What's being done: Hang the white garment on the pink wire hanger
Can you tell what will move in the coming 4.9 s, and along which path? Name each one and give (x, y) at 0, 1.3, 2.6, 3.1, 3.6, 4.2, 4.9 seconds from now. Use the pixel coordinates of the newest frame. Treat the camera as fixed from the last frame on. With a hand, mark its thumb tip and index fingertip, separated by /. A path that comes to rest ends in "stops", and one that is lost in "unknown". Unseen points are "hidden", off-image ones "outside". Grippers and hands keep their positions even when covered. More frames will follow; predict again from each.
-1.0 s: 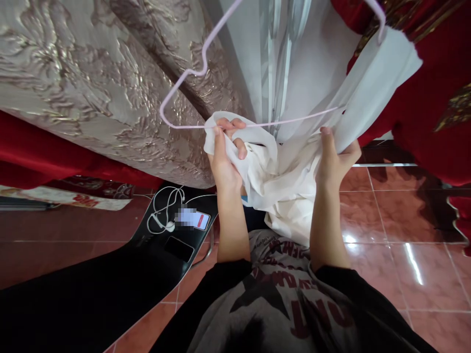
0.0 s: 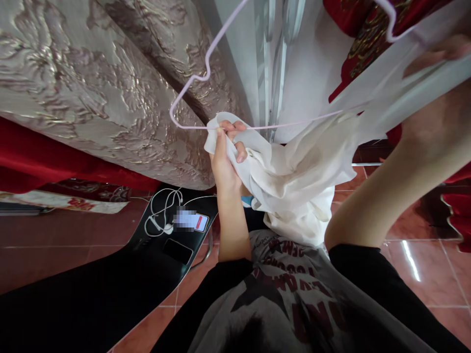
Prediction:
pink wire hanger: (280, 126) (278, 127) (291, 110) (282, 117) (275, 106) (267, 123) (264, 124)
white garment: (296, 178) (279, 182) (297, 175) (294, 177) (288, 172) (283, 177) (277, 185)
left hand: (222, 123)/(233, 133) (212, 99)/(203, 118) (212, 87)/(203, 93) (210, 80)/(201, 89) (223, 92)/(207, 84) unknown
right hand: outside/(469, 7) (292, 121)/(292, 125) unknown

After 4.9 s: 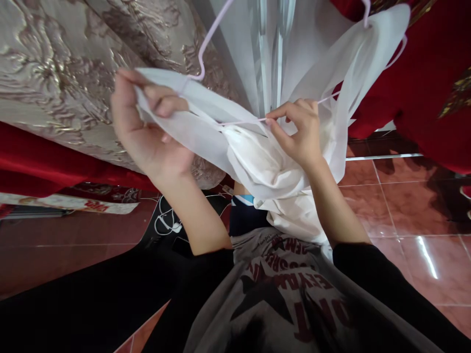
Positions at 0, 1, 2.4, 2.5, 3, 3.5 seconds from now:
pink wire hanger: (261, 120) (270, 117) (278, 119) (279, 118) (282, 118) (278, 114)
white garment: (276, 181) (290, 176) (295, 172) (297, 172) (297, 179) (288, 181)
left hand: (125, 82)/(141, 73) (225, 118)/(240, 125) (225, 120)/(240, 128) (225, 120)/(240, 128) (225, 119)/(241, 129) (232, 120)/(247, 122)
right hand: (268, 120)/(270, 122) (313, 129)/(351, 94) unknown

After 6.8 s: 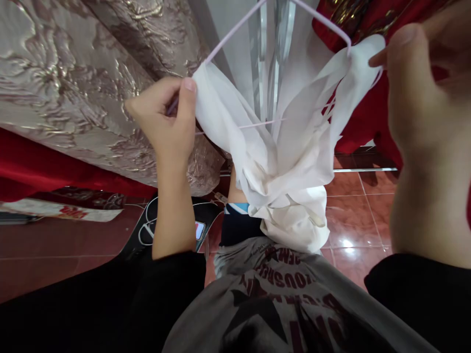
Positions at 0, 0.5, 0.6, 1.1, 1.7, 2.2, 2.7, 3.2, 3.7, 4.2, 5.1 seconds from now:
pink wire hanger: (271, 122) (264, 135) (257, 133) (261, 139) (260, 138) (258, 137) (255, 139) (258, 140) (259, 142) (269, 136) (268, 136)
white garment: (283, 186) (273, 192) (268, 190) (269, 193) (267, 186) (269, 187) (286, 183) (289, 182) (296, 181) (292, 187) (268, 182)
left hand: (188, 80)/(194, 103) (206, 130)/(169, 105) (231, 139)/(179, 118) (221, 136)/(222, 141) (136, 108)/(149, 105) (185, 147)/(183, 132) (211, 134)/(223, 143) (212, 131)/(224, 144) (207, 131)/(223, 144) (222, 131)/(233, 141) (125, 86)/(156, 108)

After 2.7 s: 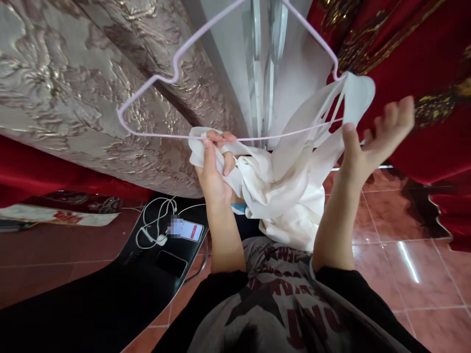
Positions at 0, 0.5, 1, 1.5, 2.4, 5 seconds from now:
pink wire hanger: (252, 139) (254, 140) (255, 142) (265, 136) (265, 136) (263, 128)
white garment: (283, 181) (286, 181) (293, 179) (290, 186) (266, 181) (277, 184)
left hand: (207, 135)/(219, 144) (209, 132)/(221, 145) (204, 132)/(219, 145) (218, 132)/(230, 142) (119, 89)/(152, 111) (209, 119)/(183, 99)
right hand: (342, 129)/(374, 105) (367, 126)/(326, 131) (445, 57)/(449, 45) (349, 138)/(343, 140) (288, 129)/(291, 125) (275, 136)/(267, 123)

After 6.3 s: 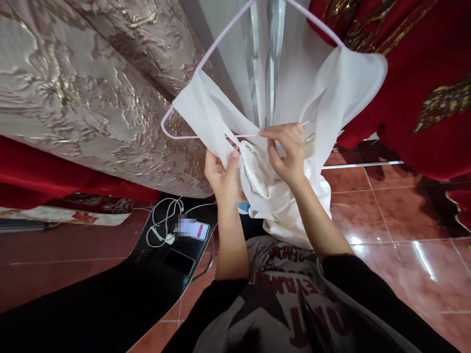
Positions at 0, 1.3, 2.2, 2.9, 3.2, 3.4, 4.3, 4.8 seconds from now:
pink wire hanger: (256, 135) (252, 135) (260, 135) (258, 136) (258, 136) (258, 136) (273, 133) (266, 133)
white garment: (272, 188) (273, 190) (286, 182) (285, 183) (289, 180) (289, 180) (289, 187) (273, 187)
left hand: (240, 150)/(230, 141) (202, 144)/(210, 133) (209, 131)/(228, 140) (211, 130)/(228, 140) (211, 132)/(230, 142) (210, 131)/(229, 142) (222, 129)/(236, 141) (198, 147)/(194, 144)
right hand: (274, 142)/(260, 137) (268, 144)/(254, 138) (334, 120)/(325, 134) (337, 113)/(333, 139) (379, 7)/(360, 44) unknown

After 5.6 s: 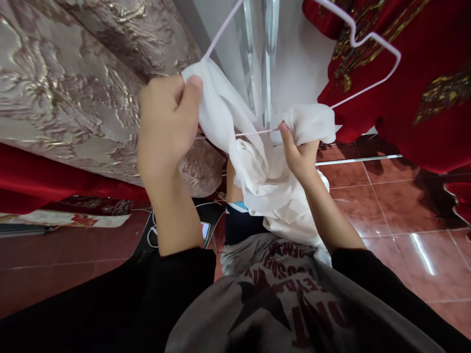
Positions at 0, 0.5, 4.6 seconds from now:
pink wire hanger: (266, 131) (280, 116) (256, 134)
white garment: (272, 184) (287, 176) (276, 185)
left hand: (194, 74)/(189, 117) (184, 71)/(190, 107) (235, 119)/(184, 97)
right hand: (283, 126)/(277, 129) (376, 28)/(353, 51) (260, 133)/(259, 135)

